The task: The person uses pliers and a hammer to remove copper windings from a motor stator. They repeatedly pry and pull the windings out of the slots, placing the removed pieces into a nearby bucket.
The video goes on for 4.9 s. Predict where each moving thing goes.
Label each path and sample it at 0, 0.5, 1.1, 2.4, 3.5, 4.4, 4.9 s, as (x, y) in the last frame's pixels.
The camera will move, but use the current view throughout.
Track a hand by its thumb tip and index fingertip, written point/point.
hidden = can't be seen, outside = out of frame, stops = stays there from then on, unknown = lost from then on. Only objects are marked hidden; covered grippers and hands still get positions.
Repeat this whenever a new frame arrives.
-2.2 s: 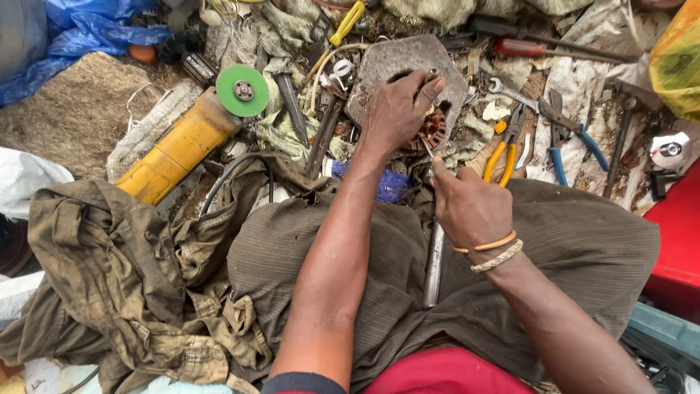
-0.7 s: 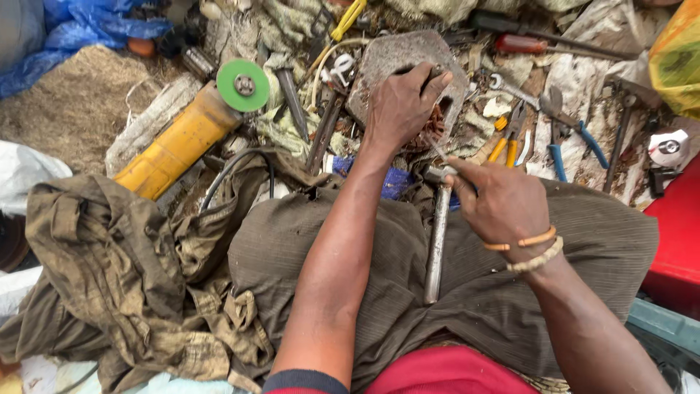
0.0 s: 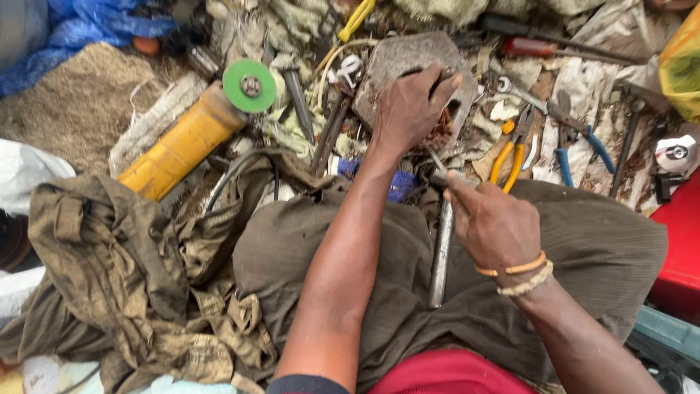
blue-handled screwdriver: (445, 173) (446, 168) (465, 122) (467, 122) (482, 141) (473, 128) (452, 173)
left hand: (456, 81)/(440, 84) (456, 83)/(437, 88) (449, 94)/(437, 92) (447, 86)/(430, 98) (451, 87)/(429, 96) (449, 85)/(433, 95) (451, 85)/(435, 94)
right hand: (449, 197)/(450, 178) (445, 192)/(447, 169) (448, 142)/(448, 132) (459, 140)/(458, 130) (469, 154)/(467, 143) (462, 145)/(458, 135) (458, 193)/(460, 174)

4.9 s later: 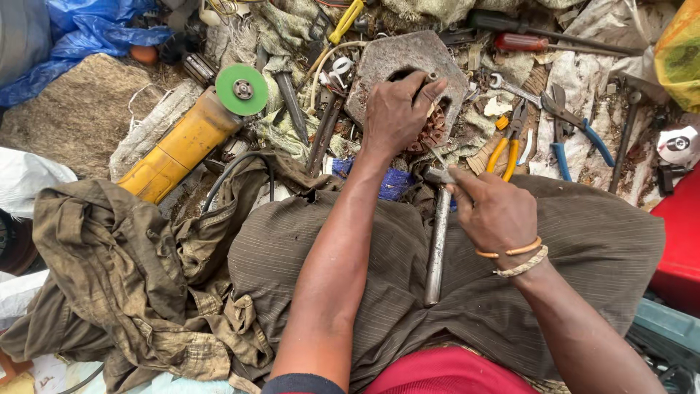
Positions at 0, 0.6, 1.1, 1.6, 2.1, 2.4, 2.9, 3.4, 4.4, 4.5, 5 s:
motor stator with copper windings: (424, 123) (427, 121) (427, 120) (426, 121) (422, 122) (410, 117) (399, 109) (392, 109) (386, 111) stops
blue-handled screwdriver: (446, 170) (447, 157) (481, 147) (442, 156) (490, 157) (495, 145) (491, 118) stops
left hand: (441, 83)/(427, 92) (442, 82)/(428, 89) (442, 80)/(424, 99) (441, 81)/(425, 96) (441, 91)/(429, 96) (402, 99)/(394, 87) (403, 132)/(401, 119) (406, 142)/(387, 131) (400, 134)/(384, 127) (398, 134)/(386, 128) (396, 139)/(392, 131)
right hand: (453, 190)/(454, 171) (449, 175)/(448, 155) (465, 159)/(469, 147) (447, 170)/(444, 155) (479, 168)/(482, 154) (486, 154)/(492, 136) (478, 147)/(495, 135) (447, 133)/(453, 130) (431, 152)/(420, 113) (430, 153)/(416, 111) (426, 153)/(414, 106)

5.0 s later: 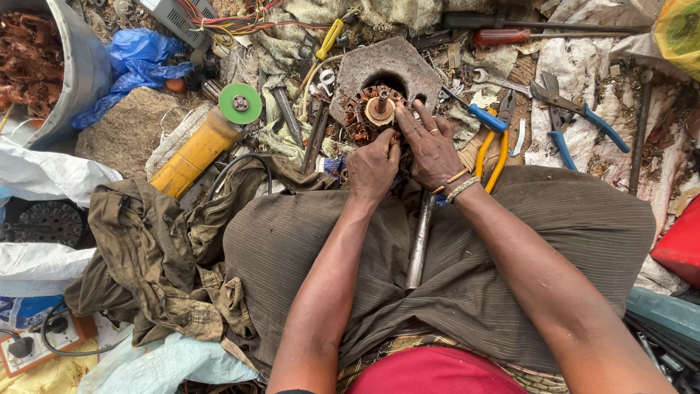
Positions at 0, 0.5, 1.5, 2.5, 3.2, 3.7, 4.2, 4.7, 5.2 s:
motor stator with copper windings: (377, 114) (381, 117) (384, 114) (391, 115) (392, 114) (392, 114) (391, 115) (383, 114) (382, 115)
yellow-handled pliers: (498, 140) (498, 140) (493, 142) (443, 177) (439, 155) (444, 162) (437, 157) (439, 165) (432, 183)
copper winding clump: (386, 134) (352, 126) hidden hidden hidden hidden hidden hidden hidden
left hand: (391, 140)/(388, 133) (357, 132)/(362, 127) (371, 125)/(366, 119) (391, 107)/(392, 92) (396, 106)/(397, 90) (398, 109)/(396, 90) (399, 107)/(399, 90) (386, 108)/(385, 93) (350, 104)/(357, 136)
right hand: (420, 151)/(397, 106) (426, 138)/(410, 98) (480, 154)/(518, 118) (445, 179)/(436, 166) (445, 171)/(444, 143) (439, 167)/(434, 141) (440, 168)/(439, 148) (458, 169)/(437, 148) (431, 194)/(415, 169)

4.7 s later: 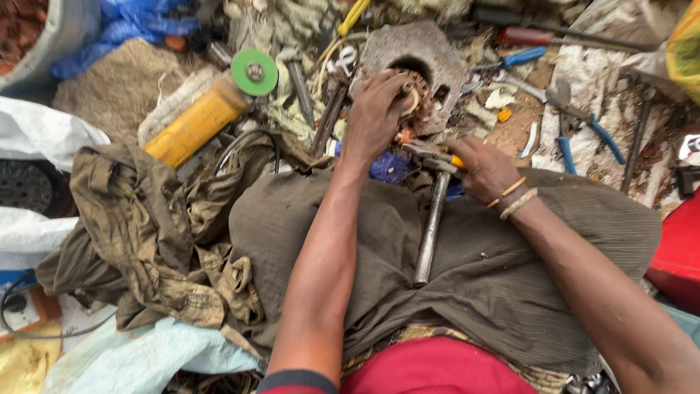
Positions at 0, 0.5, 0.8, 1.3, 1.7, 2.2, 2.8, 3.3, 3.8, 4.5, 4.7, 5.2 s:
yellow-handled pliers: (451, 160) (444, 177) (481, 134) (453, 135) (461, 138) (421, 181) (426, 184) (494, 128) (475, 122) (462, 126) (459, 131) (483, 146)
copper winding clump: hidden hidden hidden hidden hidden hidden hidden hidden hidden (415, 104) (419, 103) (446, 103)
left hand: (408, 96)/(408, 79) (369, 87)/(369, 122) (408, 97)/(389, 78) (411, 100)/(403, 93) (401, 98)/(402, 91) (380, 99)/(386, 124) outside (417, 95)/(391, 80) (398, 94)/(397, 80) (408, 96)/(404, 86) (400, 93)/(403, 83) (402, 99)/(396, 85)
right hand: (465, 165)/(447, 142) (440, 188)/(425, 161) (488, 143)/(458, 111) (450, 153)/(456, 136) (458, 135)/(459, 127) (416, 195)/(418, 175) (430, 192)/(409, 179) (484, 138)/(481, 128) (489, 140)/(467, 104) (472, 123)/(465, 105) (456, 144)/(461, 145) (479, 172)/(476, 157)

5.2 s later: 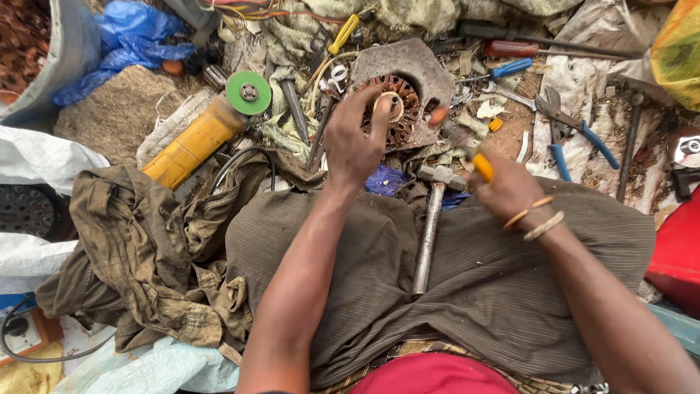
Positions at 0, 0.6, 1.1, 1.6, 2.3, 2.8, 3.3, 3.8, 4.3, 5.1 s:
yellow-handled pliers: (476, 156) (470, 158) (486, 134) (493, 139) (492, 137) (478, 132) (477, 134) (476, 132) (469, 133) (470, 132)
copper winding clump: (437, 115) hidden hidden (189, 175) hidden hidden hidden hidden hidden hidden
left hand: (393, 114)/(387, 100) (390, 140)/(368, 128) (388, 139)/(385, 141) (199, 131)/(189, 125) (363, 160)/(349, 158) (361, 165)/(359, 169) (359, 160)/(362, 173) (376, 162)/(359, 176) (370, 163)/(367, 166) (380, 167)/(374, 163)
right hand: (473, 182)/(470, 167) (460, 166)/(454, 161) (482, 136)/(476, 126) (490, 139)/(487, 127) (490, 137)/(486, 125) (473, 135)/(468, 125) (471, 135)/(466, 126) (470, 135)/(465, 125) (465, 134)/(461, 126) (465, 134)/(460, 127)

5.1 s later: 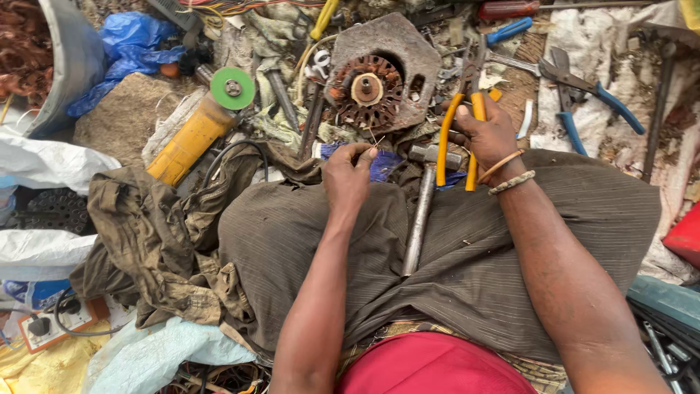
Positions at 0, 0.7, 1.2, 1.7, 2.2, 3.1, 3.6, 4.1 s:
yellow-handled pliers: (466, 106) (422, 132) (530, 91) (557, 93) (542, 96) (525, 98) (517, 99) (506, 95)
thin copper wire strand: (375, 142) (402, 168) (333, 159) hidden hidden hidden hidden hidden
left hand: (373, 150)/(368, 147) (396, 176)/(397, 170) (318, 154)/(316, 146) outside (349, 150)/(350, 150) (190, 78)/(200, 74) (346, 137)/(354, 141) (344, 135)/(345, 141)
right hand: (460, 109)/(455, 102) (410, 147)/(416, 118) (499, 99)/(530, 72) (549, 84)/(556, 75) (537, 86)/(539, 83) (517, 87)/(520, 83) (505, 94)/(509, 88) (494, 94)/(497, 85)

